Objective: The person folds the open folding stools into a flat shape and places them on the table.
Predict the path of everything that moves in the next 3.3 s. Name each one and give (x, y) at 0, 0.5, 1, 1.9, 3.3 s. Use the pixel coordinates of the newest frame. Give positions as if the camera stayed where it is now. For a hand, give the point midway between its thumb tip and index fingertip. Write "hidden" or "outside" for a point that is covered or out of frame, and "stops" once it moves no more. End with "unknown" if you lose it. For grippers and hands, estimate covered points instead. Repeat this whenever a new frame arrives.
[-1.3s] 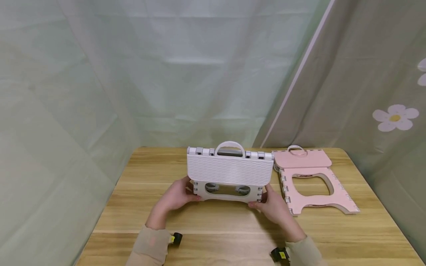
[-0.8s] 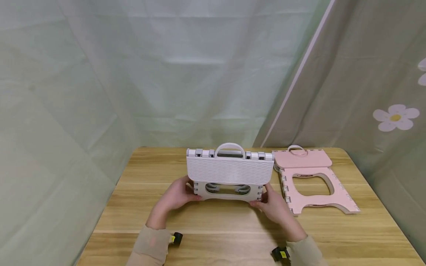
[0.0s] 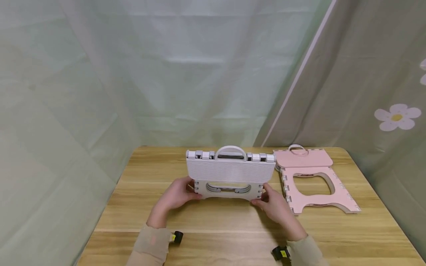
left hand: (194, 192) (196, 194) (195, 194) (194, 203) unknown
right hand: (248, 196) (248, 199) (245, 196) (252, 204) unknown

